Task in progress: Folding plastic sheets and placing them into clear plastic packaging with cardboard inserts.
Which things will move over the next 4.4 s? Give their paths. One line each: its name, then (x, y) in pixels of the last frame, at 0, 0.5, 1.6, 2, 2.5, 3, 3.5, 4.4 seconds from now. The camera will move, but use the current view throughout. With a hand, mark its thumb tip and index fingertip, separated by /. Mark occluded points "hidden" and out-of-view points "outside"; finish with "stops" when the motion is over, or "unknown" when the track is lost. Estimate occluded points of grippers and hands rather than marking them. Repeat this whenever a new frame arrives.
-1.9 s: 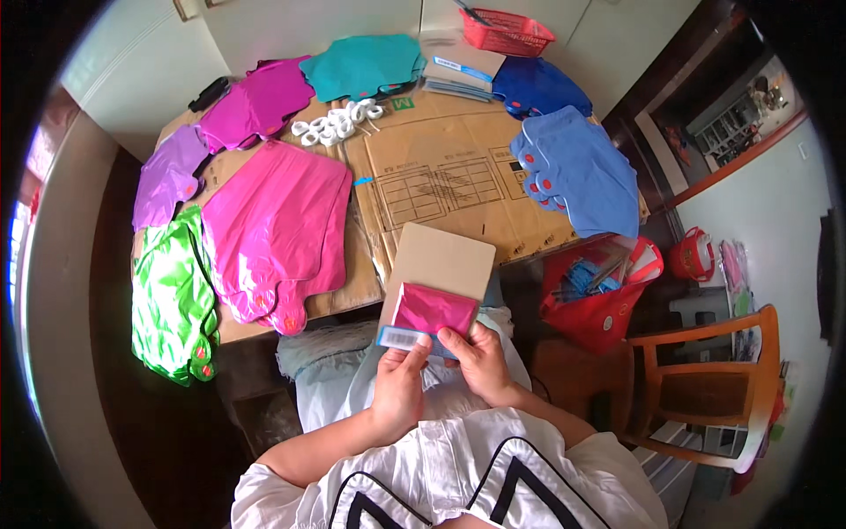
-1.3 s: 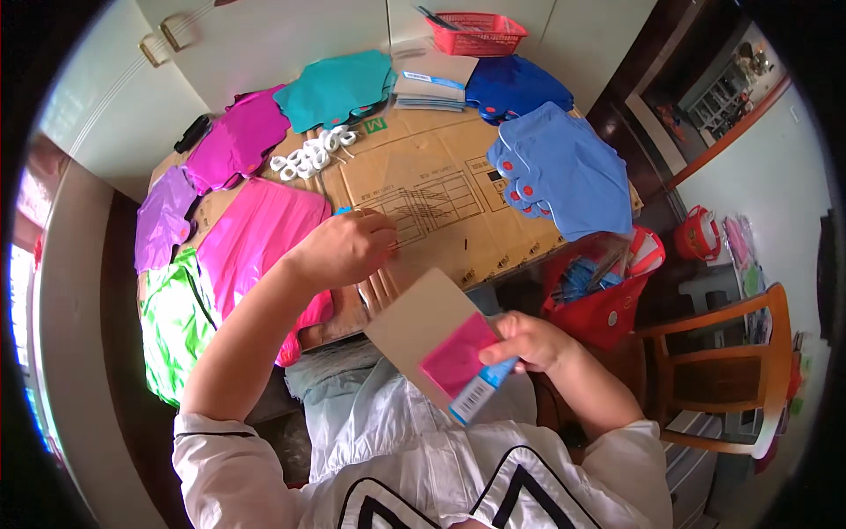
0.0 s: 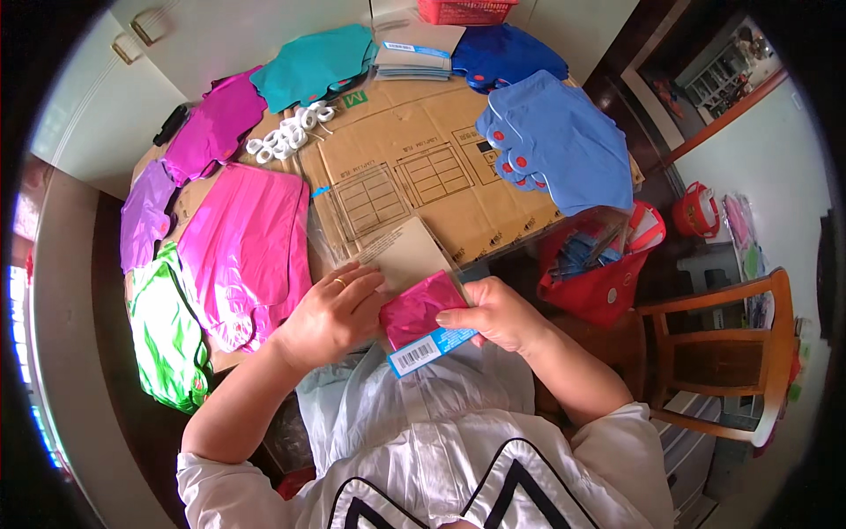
cardboard insert with folded pink sheet: (414, 294) (400, 287) (397, 293) (391, 292) (392, 288) (386, 280) (379, 272) (378, 266)
clear plastic packaging bag: (370, 218) (372, 228) (377, 243) (372, 245) (368, 243) (367, 242) (361, 236) (366, 246)
left hand: (374, 316)/(382, 294) (389, 292)/(391, 274) (360, 333)/(375, 304) (364, 327)/(387, 315) (377, 312)/(389, 307) (356, 316)/(387, 296) (401, 319)/(412, 306) (385, 326)/(398, 315)
right hand: (439, 319)/(438, 321) (427, 316)/(431, 321) (425, 312)/(421, 313) (422, 311)/(419, 309) (438, 337)/(449, 296) (436, 320)/(420, 303) (423, 319)/(403, 299) (446, 297)/(432, 277)

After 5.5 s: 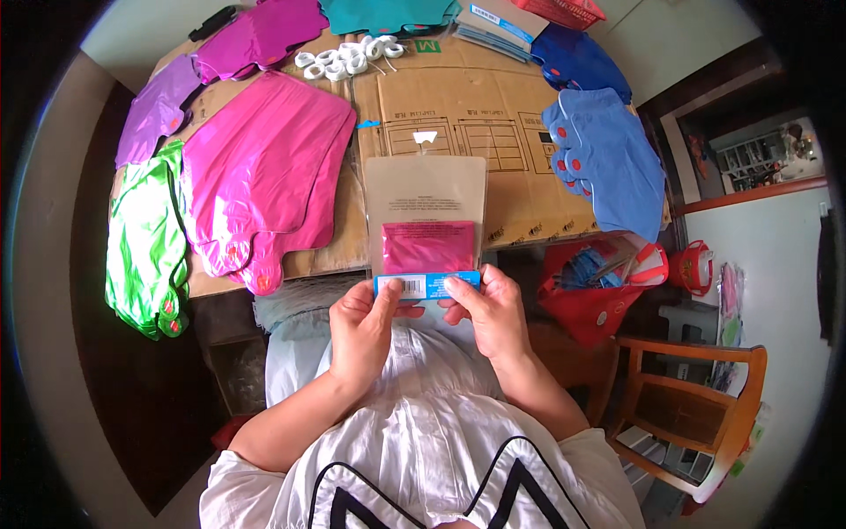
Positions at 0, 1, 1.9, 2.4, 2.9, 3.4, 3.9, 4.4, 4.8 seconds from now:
cardboard insert with folded pink sheet: (426, 226) (411, 217) (408, 217) (420, 204) (429, 200) (446, 211) (446, 224) (448, 219) (440, 202)
clear plastic packaging bag: (426, 214) (410, 212) (407, 213) (423, 203) (433, 200) (446, 215) (446, 229) (448, 222) (440, 205)
left hand: (392, 279)/(406, 284) (388, 281)/(396, 283) (412, 299)/(395, 281) (446, 270)/(460, 245) (447, 275)/(470, 247) (389, 299)/(384, 288) (423, 298)/(428, 308) (423, 312)/(391, 323) (463, 221)/(453, 149)
right hand: (451, 277)/(452, 280) (467, 259)/(448, 270) (467, 266)/(459, 269) (464, 263)/(459, 263) (464, 262)/(464, 268) (479, 272)/(478, 269) (481, 288)/(473, 289) (474, 281)/(462, 287) (458, 263)/(448, 270)

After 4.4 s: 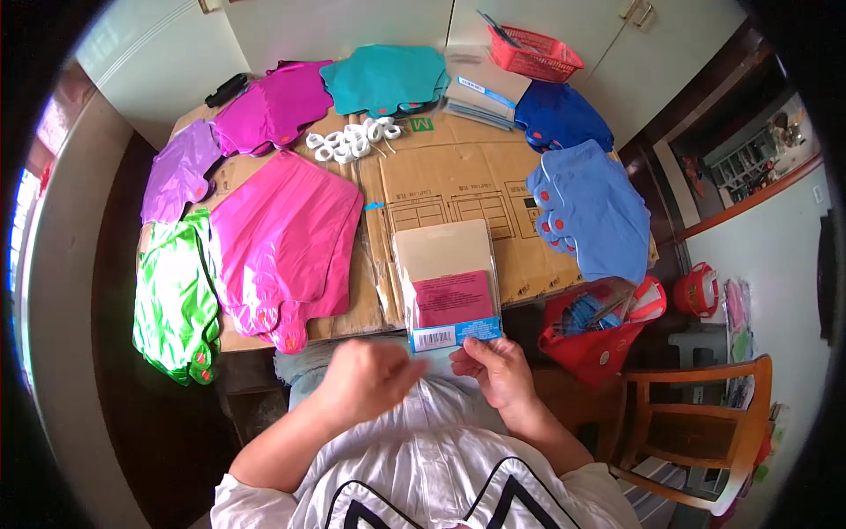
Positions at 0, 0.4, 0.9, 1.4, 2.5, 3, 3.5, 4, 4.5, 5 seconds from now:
cardboard insert with folded pink sheet: (447, 284) (439, 270) (426, 267) (434, 243) (433, 242) (435, 247) (430, 248) (437, 249) (439, 250) (441, 258)
clear plastic packaging bag: (447, 287) (439, 273) (426, 270) (434, 247) (433, 245) (435, 250) (430, 250) (437, 251) (438, 252) (441, 260)
thin adhesive liner strip: hidden hidden hidden (481, 301) (510, 320) (507, 314) (471, 240) (476, 242) (476, 246) (500, 308)
left hand: (427, 366)/(400, 376) (459, 285)/(446, 223) (460, 320)/(465, 259) (436, 312)/(442, 261) (438, 308)/(437, 292) (440, 300)/(445, 290) (439, 298)/(446, 290) (430, 302)/(452, 292) (422, 310)/(449, 301) (422, 314)/(452, 305)
right hand: (472, 337)/(462, 343) (457, 323)/(449, 329) (455, 322)/(446, 328) (467, 305)/(472, 323) (545, 344)/(551, 334) (519, 339)/(524, 331) (492, 281)/(504, 268) (507, 303)/(507, 292) (503, 308)/(505, 302) (509, 392)/(515, 387)

